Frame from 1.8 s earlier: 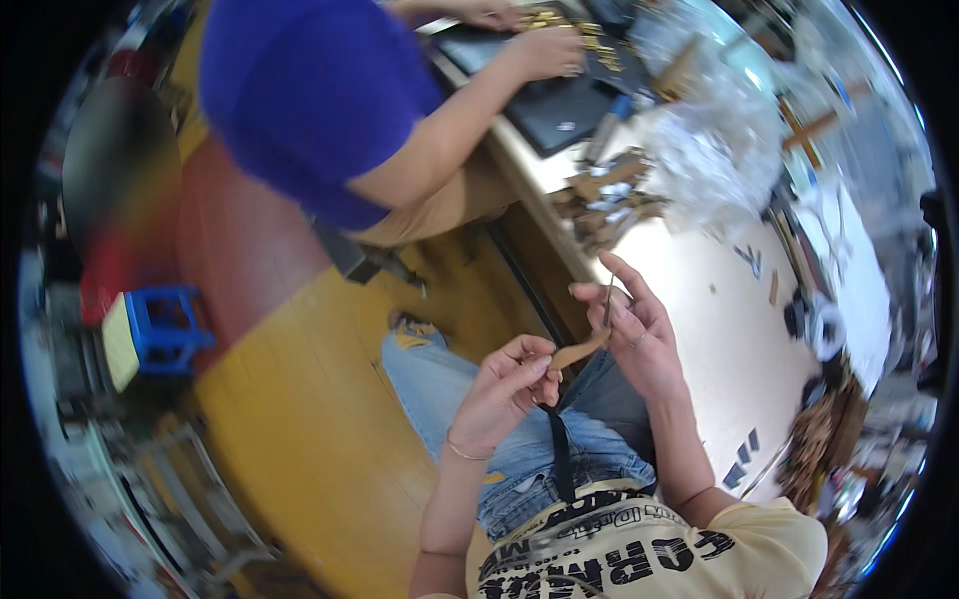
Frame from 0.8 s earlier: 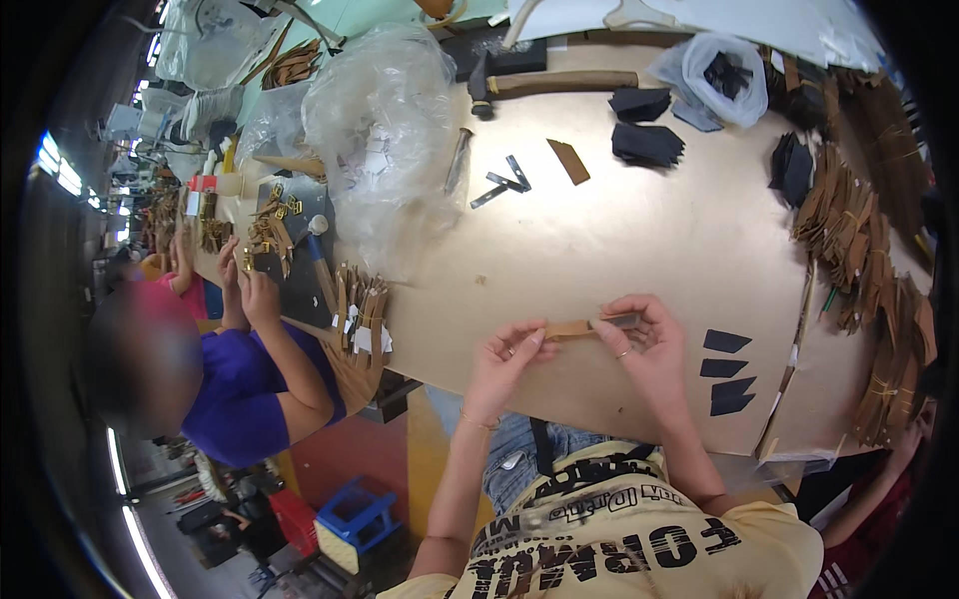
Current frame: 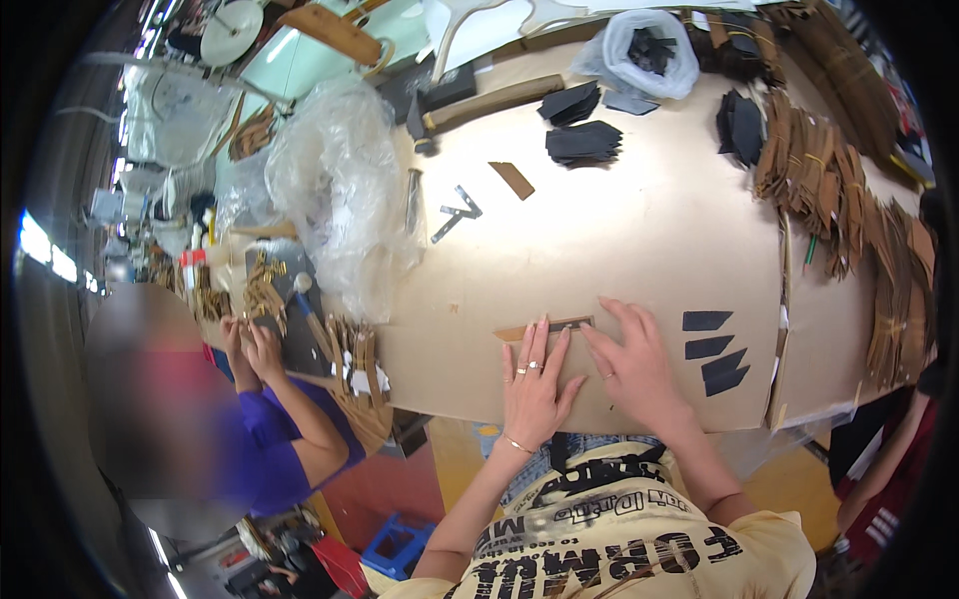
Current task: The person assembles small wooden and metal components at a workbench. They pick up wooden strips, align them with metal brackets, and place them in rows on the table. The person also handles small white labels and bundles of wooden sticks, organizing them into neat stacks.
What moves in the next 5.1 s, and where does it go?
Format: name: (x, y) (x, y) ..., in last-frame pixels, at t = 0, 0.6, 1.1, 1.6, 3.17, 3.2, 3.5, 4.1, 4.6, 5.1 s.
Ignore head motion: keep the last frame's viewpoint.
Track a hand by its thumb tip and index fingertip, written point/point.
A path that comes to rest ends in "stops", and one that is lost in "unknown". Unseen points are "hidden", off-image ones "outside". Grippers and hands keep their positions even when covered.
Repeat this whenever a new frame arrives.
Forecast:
brown strip with metal plate: (545, 328) (547, 320) (544, 323) (557, 302) (583, 349) (583, 349) (584, 351) (561, 363) (481, 380) (558, 402)
small black and brown angled patch: (707, 347) (707, 347) (707, 347) (704, 348) (571, 378) (571, 378) (565, 376) (565, 376) (559, 372) (567, 374)
left hand: (579, 376)/(564, 329) (568, 366)/(556, 329) (570, 363)/(563, 323) (555, 363)/(569, 339) (554, 386)/(552, 358) (554, 388)/(553, 359) (547, 386)/(540, 363) (535, 360)/(538, 343) (483, 402)/(491, 394) (527, 418)/(536, 407)
right hand: (601, 351)/(588, 324) (582, 546)/(561, 520) (628, 337)/(625, 310) (720, 331)/(736, 308) (588, 394)/(611, 347) (587, 394)/(610, 348) (614, 379)/(630, 351) (605, 381)/(603, 379) (585, 393)/(561, 379) (594, 361)/(573, 347)

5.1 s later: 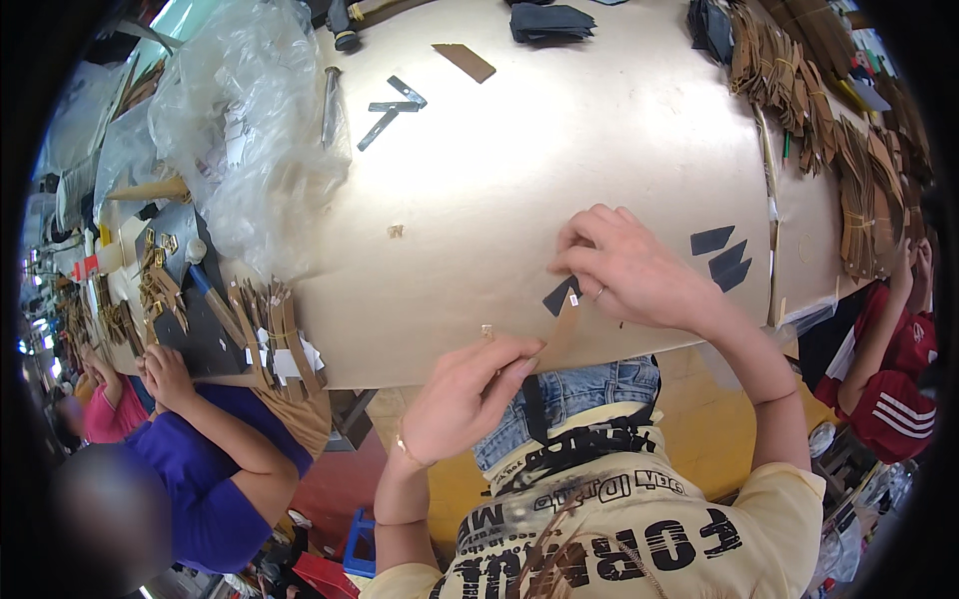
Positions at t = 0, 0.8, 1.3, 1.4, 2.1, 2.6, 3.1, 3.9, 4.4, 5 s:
brown strip with metal plate: (559, 332) (567, 320) (563, 304) (564, 304) (563, 302) (563, 302) (562, 301) (562, 297) (552, 283) (570, 271)
left hand: (522, 361)/(530, 345) (538, 345)/(533, 331) (533, 337)/(541, 316) (534, 342)/(548, 312) (531, 348)/(548, 310) (533, 349)/(548, 313) unknown
right hand: (585, 276)/(558, 262) (587, 309)/(583, 256) (585, 290)/(595, 250) (585, 288)/(596, 249) (581, 289)/(598, 256) (600, 279)/(614, 219) (602, 268)/(620, 222) (622, 298)/(591, 269) (570, 300)/(573, 253) (572, 301)/(570, 250)

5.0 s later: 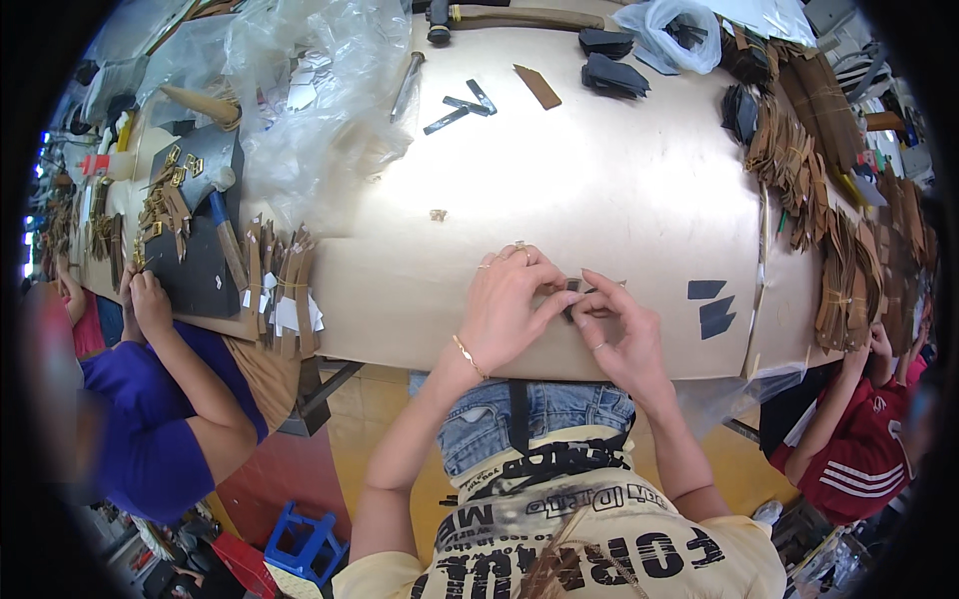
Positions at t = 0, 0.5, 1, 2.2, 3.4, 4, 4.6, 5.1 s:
brown strip with metal plate: (581, 291) (585, 299) (585, 299) (586, 299) (570, 302) (568, 317) (343, 329) (315, 313)
small white label: hidden hidden hidden hidden (552, 296) (446, 332) (340, 365) (314, 346)
left hand: (568, 298)/(556, 290) (552, 339)/(562, 323) (302, 100)/(293, 87) (344, 180)/(346, 180) (548, 285)/(543, 261) (544, 327)/(548, 289) (337, 344)/(328, 324) (311, 326)/(301, 313)
right hand: (578, 317)/(587, 271) (581, 307)/(579, 286) (586, 307)/(583, 286) (584, 308)/(583, 286) (554, 346)/(564, 319) (555, 335)/(554, 319) (311, 283)/(320, 272) (317, 279)/(316, 268)

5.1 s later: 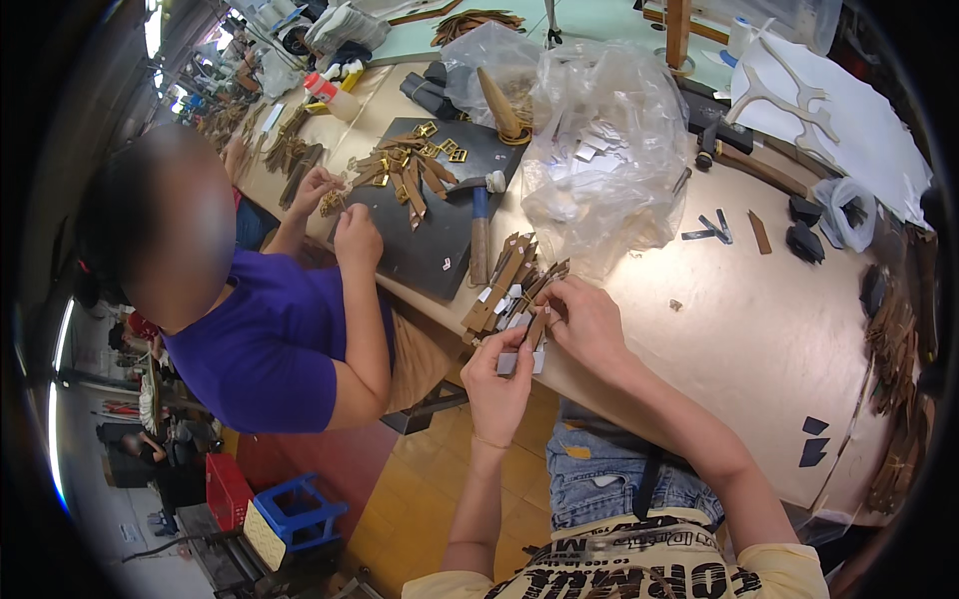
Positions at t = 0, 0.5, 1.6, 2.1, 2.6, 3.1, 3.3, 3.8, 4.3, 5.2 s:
brown strip with metal plate: (530, 335) (549, 367) (546, 342) (533, 332) (482, 308) (487, 311) (483, 308) (495, 312) (499, 304) hidden
small white label: (518, 362) (558, 391) (542, 373) (525, 362) (467, 342) (479, 335) (476, 338) (485, 341) (493, 328) hidden
left hand: (525, 345)/(520, 330) (542, 364)/(533, 340) (544, 351)/(529, 335) (532, 340)/(519, 328) (469, 316)/(466, 307) (480, 307)/(482, 299) (473, 309)/(475, 301) (488, 314)/(488, 304) (492, 299)/(486, 298) (426, 280)/(413, 277)
right hand: (545, 309)/(546, 300) (546, 313)/(549, 299) (554, 318)/(557, 306) (547, 313)/(552, 308) (526, 292)/(534, 284) (514, 294)/(521, 290) (514, 300)/(521, 293) (517, 295)/(523, 292) (511, 307)/(517, 300) (627, 300)/(628, 288)

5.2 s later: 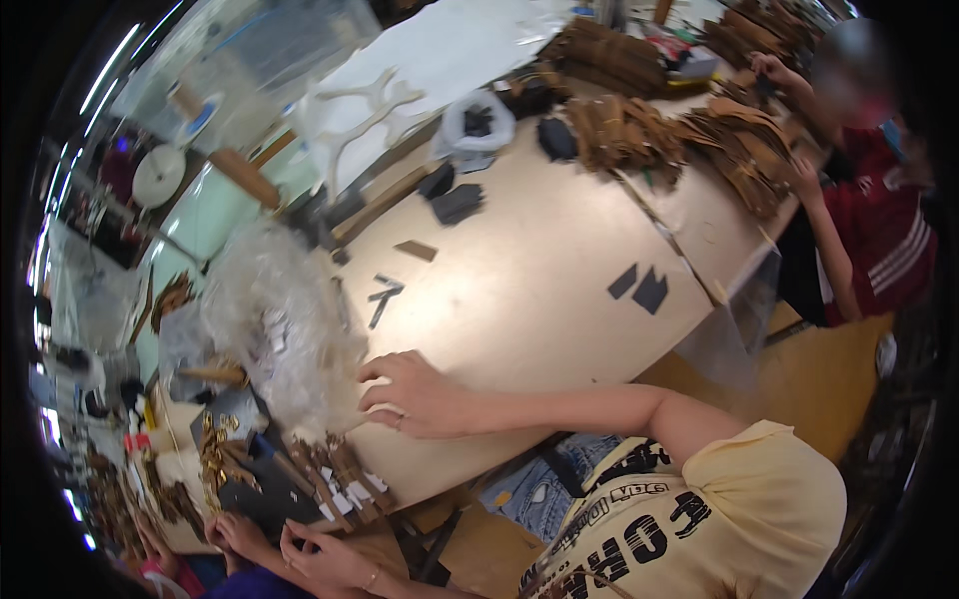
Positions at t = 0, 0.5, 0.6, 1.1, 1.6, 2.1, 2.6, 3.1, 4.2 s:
bundle of brown strips: hidden (624, 134) (624, 134) (613, 134) (573, 187) (458, 395) (490, 388) (459, 413) (476, 411)
yellow rubber band: hidden hidden hidden hidden (587, 182) (449, 403) (457, 382) (570, 192) (555, 199)
left hand: (287, 522)/(284, 525) (502, 396)/(481, 387) (501, 398)/(484, 390) (505, 409)/(485, 398) (509, 387)/(501, 364) (480, 406)/(465, 371) (515, 413)/(509, 381) (479, 433)/(486, 404) (468, 413)/(463, 377)
right hand: (375, 417)/(369, 408) (684, 197)/(694, 179) (672, 169)/(689, 149) (595, 138)/(619, 118) (595, 214)/(583, 184) (506, 386)/(480, 377) (484, 349)/(473, 343) (607, 183)/(604, 169) (510, 408)/(498, 383)

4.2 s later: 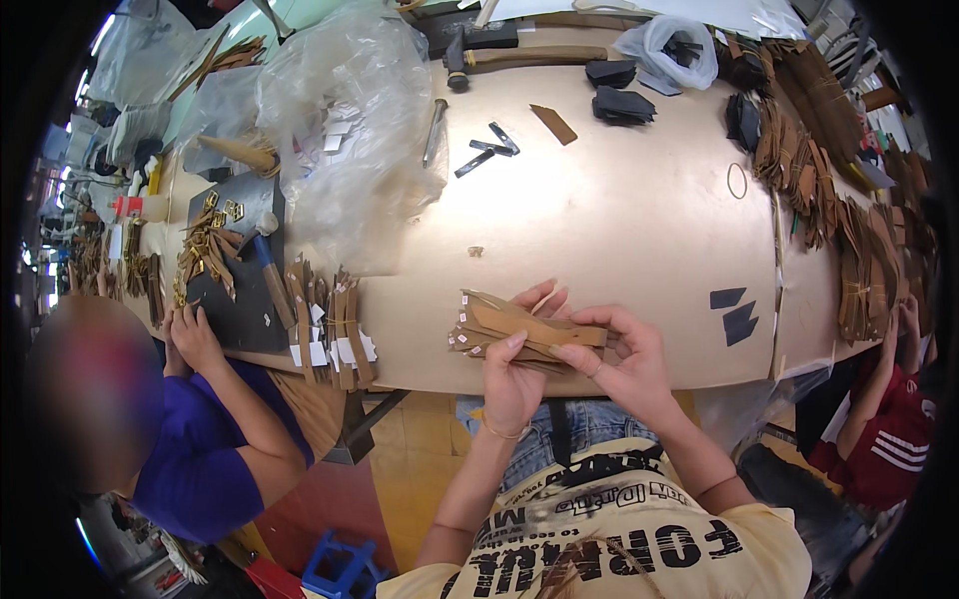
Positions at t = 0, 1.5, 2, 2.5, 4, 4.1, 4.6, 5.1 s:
bundle of brown strips: (524, 331) (583, 299) (536, 338) (537, 345) (459, 340) (469, 336) (522, 327) (506, 359)
single brown strip: hidden hidden hidden (558, 370) (592, 281) stops
left hand: (521, 333)/(532, 287) (531, 375)/(473, 321) (545, 328)/(576, 305) (546, 352)/(583, 363) (498, 356)/(513, 351) (507, 352)/(520, 344) (578, 343)/(552, 301) (585, 374)/(554, 336)
right hand: (566, 353)/(567, 317) (596, 270)/(614, 276) (558, 409)/(568, 374) (584, 326)/(580, 309) (570, 259)/(563, 239) (600, 286)/(598, 264) (579, 360)/(576, 321) (520, 394)/(526, 334)

